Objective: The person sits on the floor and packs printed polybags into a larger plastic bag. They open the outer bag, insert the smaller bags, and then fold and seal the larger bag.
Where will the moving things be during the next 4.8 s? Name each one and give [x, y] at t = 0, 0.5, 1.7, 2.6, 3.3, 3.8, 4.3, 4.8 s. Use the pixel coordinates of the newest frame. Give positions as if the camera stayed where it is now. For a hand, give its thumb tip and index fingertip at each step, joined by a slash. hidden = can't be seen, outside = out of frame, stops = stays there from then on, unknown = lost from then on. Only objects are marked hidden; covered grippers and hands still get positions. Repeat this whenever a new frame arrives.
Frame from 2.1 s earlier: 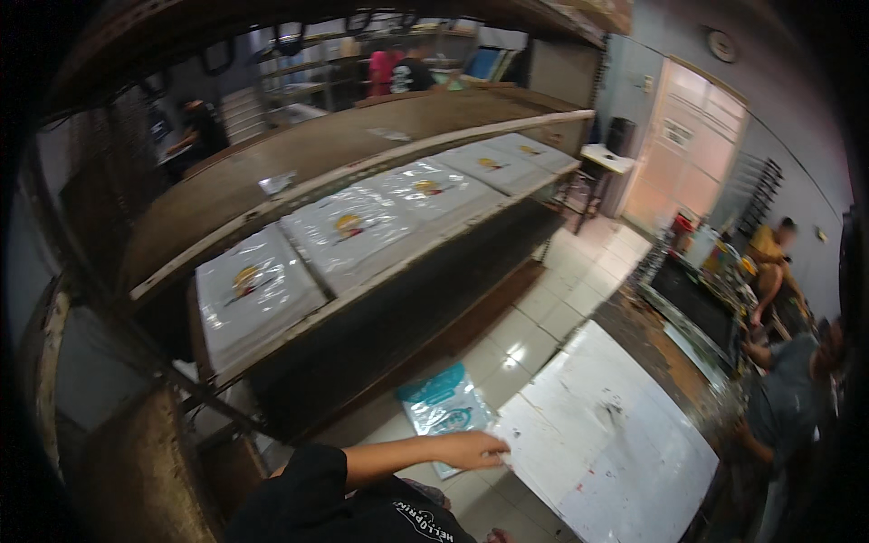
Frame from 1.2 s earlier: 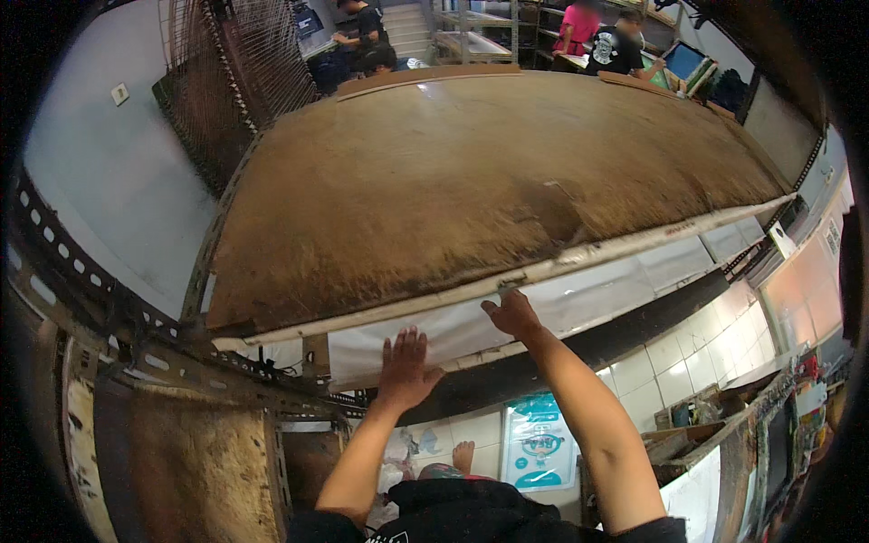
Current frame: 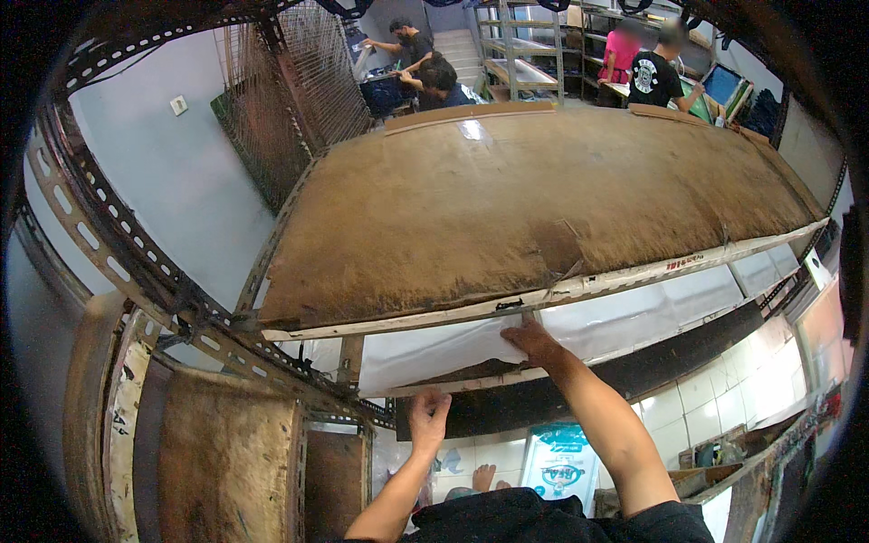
stack of white printed polybags: [434, 353] [450, 404] [418, 418] [477, 473] [475, 434] [492, 412] [605, 395] [619, 423]
left hand: [449, 398]/[436, 391] [441, 456]/[449, 446] [370, 425]/[415, 414] [420, 453]/[426, 456] [423, 437]/[429, 437] [456, 423]/[463, 425] [528, 402]/[529, 399] [601, 422]/[605, 417]
right hand: [503, 353]/[500, 327] [529, 421]/[527, 401] [505, 419]/[486, 403] [524, 489]/[505, 481] [537, 455]/[524, 437] [637, 270]/[636, 259] [616, 210]/[609, 206] [561, 193]/[555, 189]

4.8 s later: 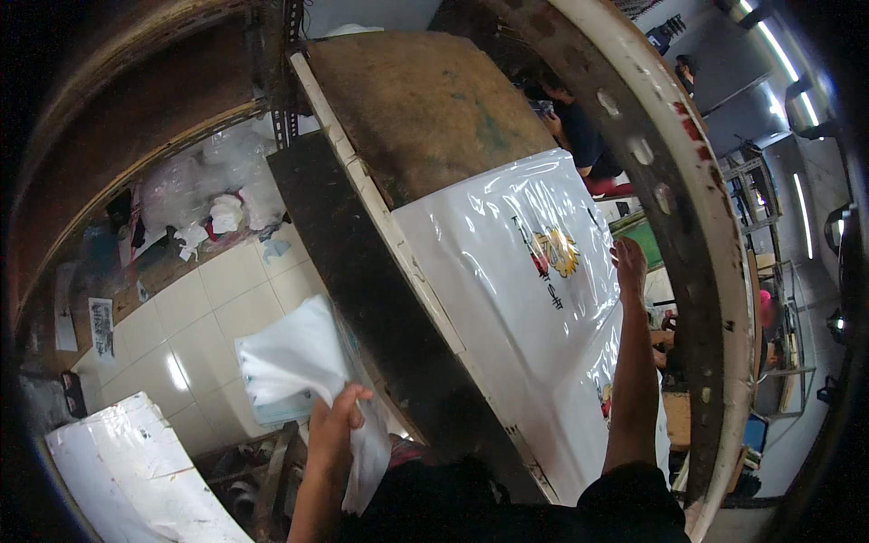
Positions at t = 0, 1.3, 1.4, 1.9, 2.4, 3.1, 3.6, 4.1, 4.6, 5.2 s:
stack of white printed polybags: [312, 373] [331, 405] [325, 407] [311, 419] [339, 427] outside [268, 523] [318, 477] [327, 467] [333, 446]
stack of white printed polybags: [516, 278] [513, 270] [512, 267] [534, 274] [508, 366] [304, 465] [338, 461] hidden hidden hidden
left hand: [353, 385]/[364, 392] [348, 435]/[359, 439] [345, 441]/[348, 441] [346, 445]/[356, 450] [378, 459]/[387, 457] outside/[332, 523] [312, 516]/[324, 487] [344, 466]/[357, 473] [331, 480]/[349, 478] [338, 477]/[352, 475]
right hand: [619, 243]/[620, 238] [598, 221]/[599, 206] [600, 221]/[596, 208] [596, 215]/[596, 209] [574, 312]/[574, 297] outside [351, 540]/[345, 515] [393, 534]/[367, 506] [603, 231]/[610, 228] [600, 230]/[603, 234]

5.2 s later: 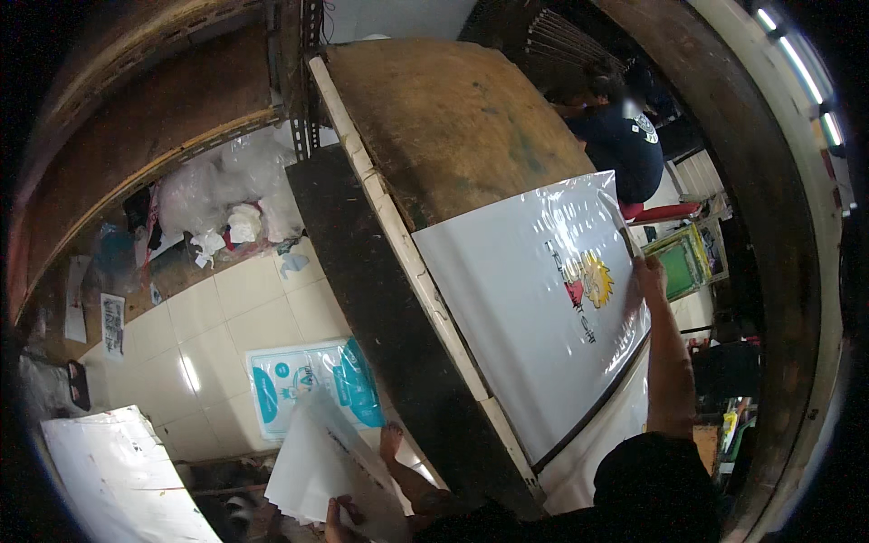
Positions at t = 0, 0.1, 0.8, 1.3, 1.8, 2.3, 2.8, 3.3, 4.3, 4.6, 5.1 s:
stack of white printed polybags: [330, 468] [330, 469] [316, 511] outside outside outside [344, 536] [385, 522] [387, 524] stops
thin batch of white printed polybags: [543, 301] [542, 302] [416, 378] [387, 457] [387, 487] [342, 494] hidden hidden hidden hidden hidden
left hand: [333, 500]/[348, 499] [332, 499]/[346, 499] [317, 516]/[345, 519] outside outside outside outside outside outside outside outside
right hand: [632, 257]/[634, 261] [635, 261]/[639, 265] outside/[411, 511] outside outside outside [626, 452]/[622, 435] [668, 362]/[673, 348] [667, 370]/[671, 350] [670, 371]/[671, 359] [674, 366]/[674, 360]

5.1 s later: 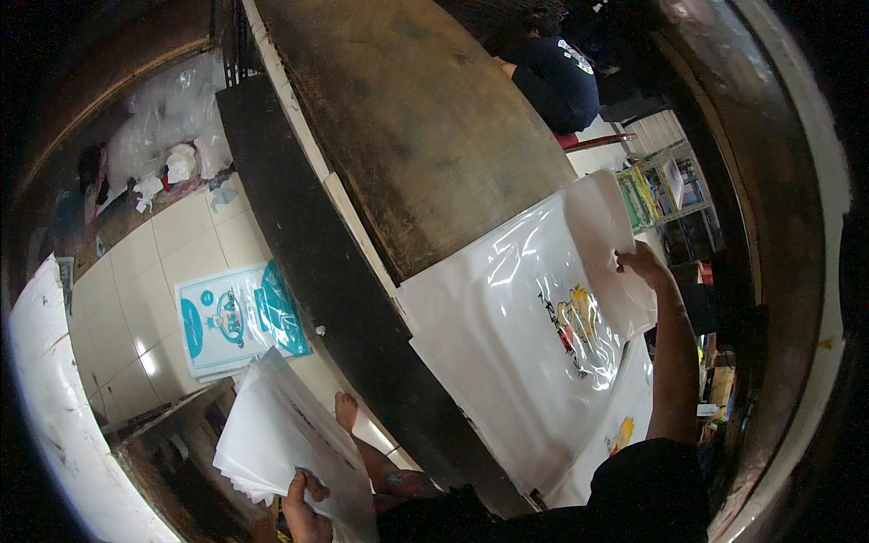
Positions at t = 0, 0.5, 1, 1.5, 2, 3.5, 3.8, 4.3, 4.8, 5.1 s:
stack of white printed polybags: [291, 443] [283, 445] [297, 435] [294, 438] [260, 463] [222, 509] [260, 488] [295, 479] [357, 506] [372, 509]
stack of white printed polybags: [532, 339] [531, 342] [529, 342] [527, 335] [510, 513] [290, 473] hidden hidden hidden hidden
stack of white printed polybags: [614, 434] [614, 434] [614, 434] [614, 434] [614, 434] [614, 434] [614, 434] [614, 434] [614, 434] [596, 447]
left hand: [295, 473]/[305, 479] [294, 476]/[306, 487] [302, 463]/[313, 476] [296, 466]/[305, 473] [255, 472]/[266, 485] [233, 478]/[273, 460] [267, 462]/[290, 467] [286, 463]/[294, 453] [366, 520]/[370, 524] [381, 529]/[389, 534]
right hand: [619, 257]/[618, 253] [606, 258]/[606, 259] [610, 259]/[609, 254] [612, 282]/[611, 274] [568, 536]/[556, 490] [272, 516]/[275, 484] [305, 517]/[291, 486] [396, 532]/[381, 503] [639, 348]/[649, 331] [640, 357]/[637, 334]

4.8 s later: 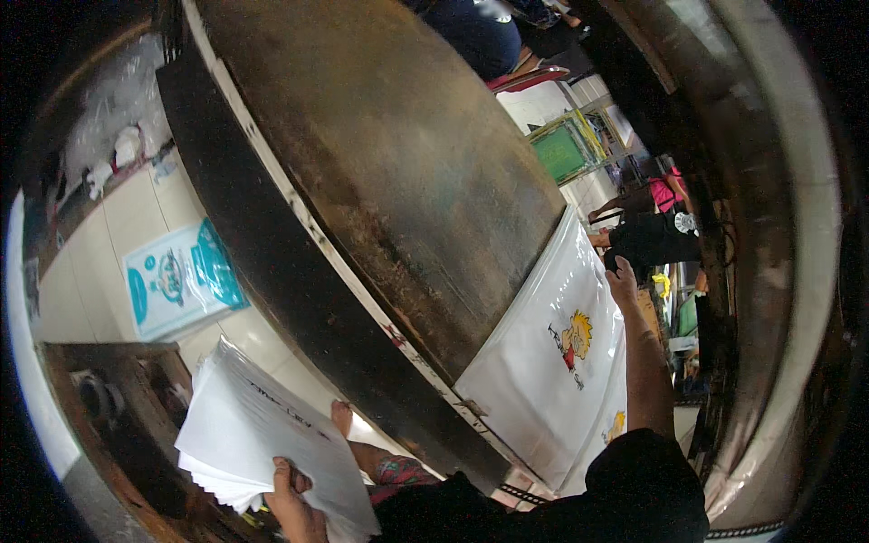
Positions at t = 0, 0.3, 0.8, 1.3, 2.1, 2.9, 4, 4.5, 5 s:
stack of white printed polybags: [269, 441] [300, 457] [297, 454] [302, 453] [307, 461] [311, 474] [295, 507] [247, 531] [266, 531]
stack of white printed polybags: [550, 360] [551, 360] [560, 365] [566, 365] [564, 365] [564, 376] [539, 468] [418, 480] [244, 424]
left hand: [279, 459]/[286, 467] [310, 481]/[321, 489] [317, 484]/[325, 484] [317, 483]/[324, 480] [325, 490]/[331, 495] [325, 499]/[325, 498] [288, 506]/[289, 505] [269, 507]/[270, 507] [257, 515]/[271, 504]
right hand: [605, 274]/[614, 256] [607, 282]/[601, 259] [611, 286]/[607, 265] [608, 279]/[608, 261] [613, 278]/[608, 269] [618, 273]/[621, 260] outside unknown

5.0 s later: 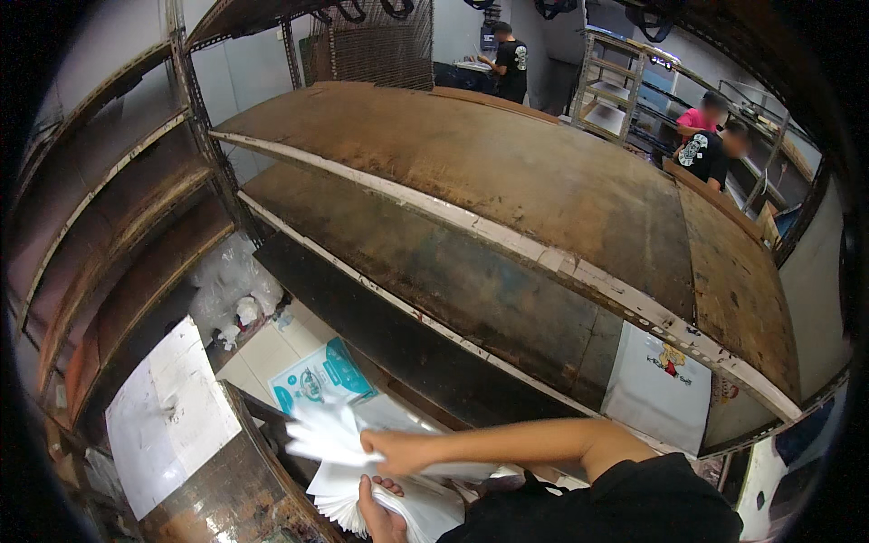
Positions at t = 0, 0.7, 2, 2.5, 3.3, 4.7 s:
stack of white printed polybags: [367, 495] [369, 478] [404, 462] [426, 487] [495, 511] [506, 508]
stack of white printed polybags: [360, 434] [391, 466] hidden hidden hidden hidden
left hand: [360, 479]/[373, 475] [387, 463]/[399, 456] [408, 481]/[410, 469] [447, 493]/[444, 485] [509, 527]/[502, 523] [516, 522]/[513, 520]
right hand: [381, 473]/[370, 455] [417, 484]/[404, 464] [426, 475]/[413, 457] [660, 336]/[657, 326] [679, 283]/[671, 274] [683, 292]/[678, 275]

